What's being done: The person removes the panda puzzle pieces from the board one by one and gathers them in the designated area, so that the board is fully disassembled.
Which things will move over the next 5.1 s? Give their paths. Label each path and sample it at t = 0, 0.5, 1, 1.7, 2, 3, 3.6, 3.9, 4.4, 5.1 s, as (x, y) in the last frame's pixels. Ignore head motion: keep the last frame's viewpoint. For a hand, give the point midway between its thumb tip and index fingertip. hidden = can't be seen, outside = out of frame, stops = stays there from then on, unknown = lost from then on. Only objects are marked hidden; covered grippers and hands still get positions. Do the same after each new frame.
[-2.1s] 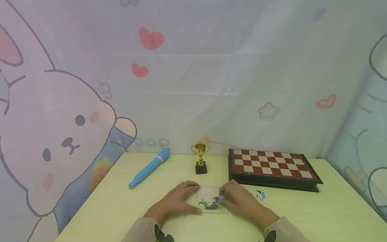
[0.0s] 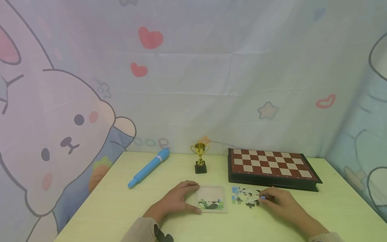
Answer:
blue-edged panda puzzle piece: (261, 198) (264, 203) stops
green bamboo corner puzzle piece: (203, 204) (203, 204) (203, 204) (203, 204) (203, 204) (203, 203) (202, 203) (203, 203) (205, 202) (231, 208)
right hand: (253, 194) (256, 197) (248, 193) (200, 197) (200, 197) (200, 195) (199, 196) (199, 196) (202, 194) (227, 201)

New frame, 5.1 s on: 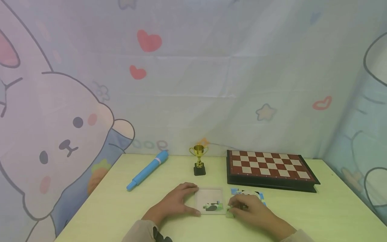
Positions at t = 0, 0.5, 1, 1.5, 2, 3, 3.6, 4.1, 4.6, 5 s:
green bamboo corner puzzle piece: (230, 210) (238, 216) stops
black and white panda body puzzle piece: (211, 207) (211, 207) (211, 207) (211, 207) (210, 205) (211, 205) (209, 204) (213, 202) (211, 201) (224, 200)
right hand: (226, 202) (232, 207) (228, 202) (205, 200) (203, 201) (204, 200) (204, 198) (209, 197) (207, 198) (219, 196)

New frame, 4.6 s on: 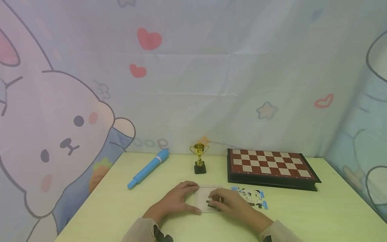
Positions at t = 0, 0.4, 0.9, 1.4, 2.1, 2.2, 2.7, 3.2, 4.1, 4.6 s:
black and white panda body puzzle piece: (212, 200) (224, 199) (250, 215) (250, 216) (251, 216) (251, 216) (250, 216) hidden hidden hidden
right hand: (208, 196) (220, 194) (245, 208) (244, 208) (243, 207) (242, 207) (241, 207) (224, 205) (214, 199) (214, 199)

